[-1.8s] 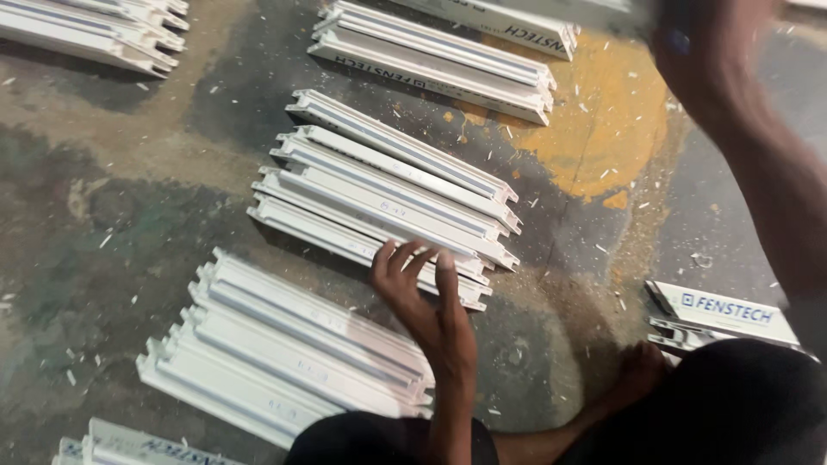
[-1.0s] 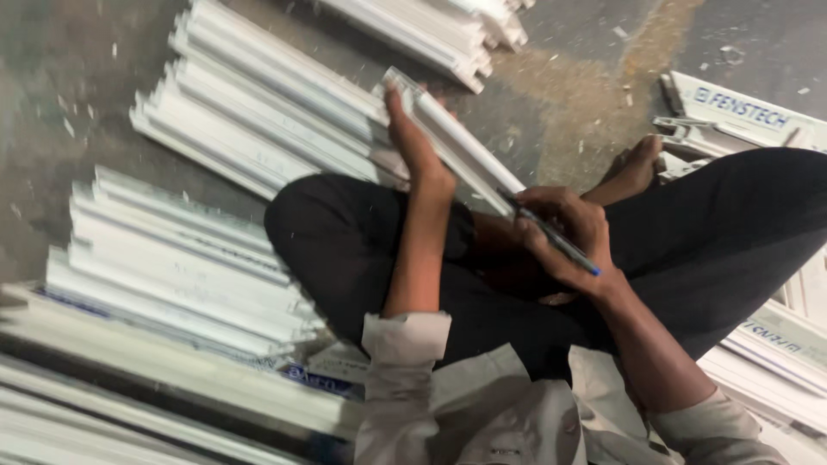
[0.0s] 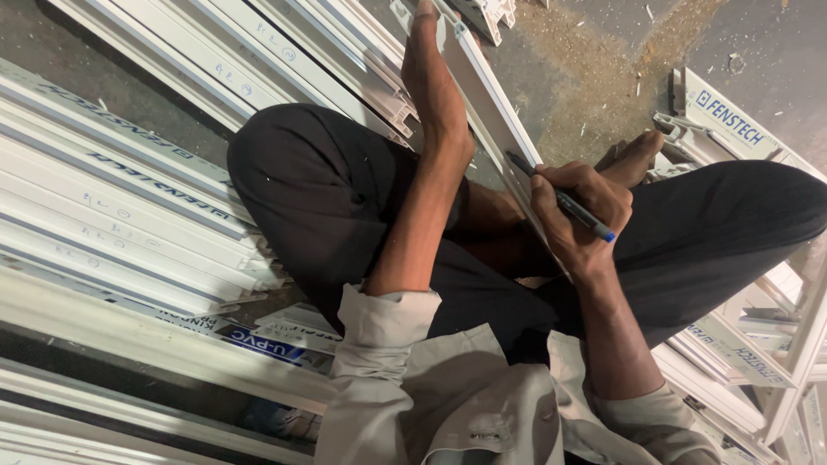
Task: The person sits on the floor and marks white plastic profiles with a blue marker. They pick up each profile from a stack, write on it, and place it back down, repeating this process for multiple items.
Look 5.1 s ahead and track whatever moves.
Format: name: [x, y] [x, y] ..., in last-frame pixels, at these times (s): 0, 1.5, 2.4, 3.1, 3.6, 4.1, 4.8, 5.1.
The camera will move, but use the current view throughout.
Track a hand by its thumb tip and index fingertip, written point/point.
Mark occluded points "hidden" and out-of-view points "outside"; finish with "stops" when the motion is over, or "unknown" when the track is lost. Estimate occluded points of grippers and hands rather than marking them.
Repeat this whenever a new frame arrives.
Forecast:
white plastic profile: [499, 127] [505, 131] [508, 134] [516, 139] [514, 140] [517, 140] [512, 155] [521, 111]
blue marker: [562, 198] [556, 198] [570, 216] [578, 225] [572, 223] [577, 225] [620, 210] [583, 197]
left hand: [428, 28]/[421, 3] [423, 36]/[428, 6] [425, 35]/[455, 23] [431, 37]/[458, 60] [430, 37]/[454, 57] [427, 39]/[460, 49] [413, 38]/[488, 37] [374, 14]/outside
right hand: [541, 178]/[545, 176] [537, 180]/[544, 182] [547, 189]/[553, 191] [558, 201]/[563, 199] [554, 200]/[560, 200] [558, 200]/[562, 199] [601, 173]/[590, 153] [565, 186]/[569, 157]

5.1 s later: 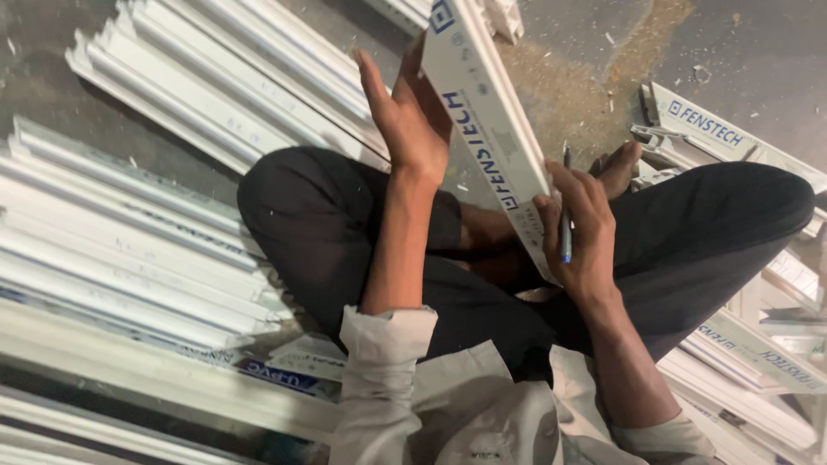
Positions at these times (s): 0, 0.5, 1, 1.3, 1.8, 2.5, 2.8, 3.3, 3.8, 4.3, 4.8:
white plastic profile: [498, 136] [452, 151] [448, 146] [451, 138] [454, 135] [454, 138] [454, 137] [453, 139] [453, 140] [432, 147] [510, 249]
blue marker: [565, 207] [532, 228] [528, 221] [526, 217] [527, 217] [530, 222] [537, 222] [535, 230] [536, 226] [504, 232] [513, 222]
left hand: [361, 68]/[429, 29] [376, 69]/[424, 84] [399, 64]/[429, 76] [396, 65]/[435, 77] [403, 63]/[433, 80] [396, 68]/[435, 83] [399, 65]/[437, 84] [402, 68]/[436, 84] [394, 70]/[435, 84] [390, 72]/[429, 82] [466, 83]/[503, 97]
right hand: [545, 198]/[548, 172] [507, 212]/[509, 196] [502, 198]/[507, 194] [500, 193]/[505, 195] [499, 195]/[508, 196] [502, 199]/[510, 198] [509, 202]/[518, 195] [509, 208]/[514, 202] [510, 206]/[515, 200] [486, 233]/[486, 202] unknown

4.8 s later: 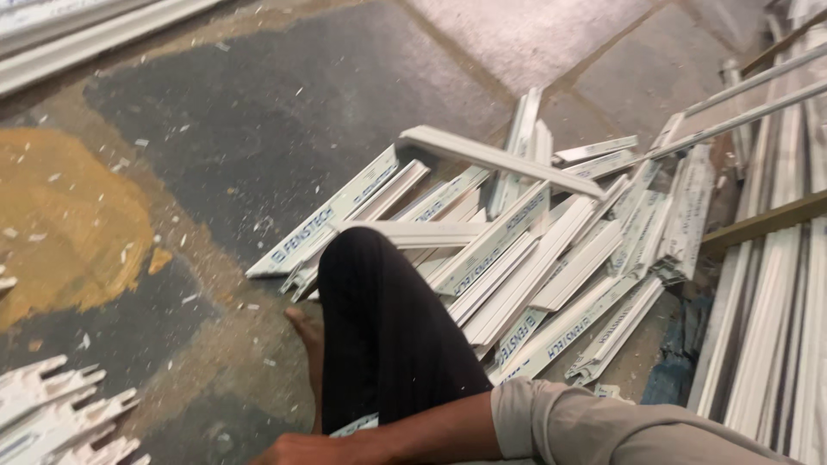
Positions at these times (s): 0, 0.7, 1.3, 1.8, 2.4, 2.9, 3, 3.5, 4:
white plastic profile: [354, 428] outside outside outside outside outside outside outside outside
blue marker: outside outside outside outside outside outside outside outside [32, 408]
left hand: [147, 453]/[186, 409] outside outside outside outside outside outside outside outside

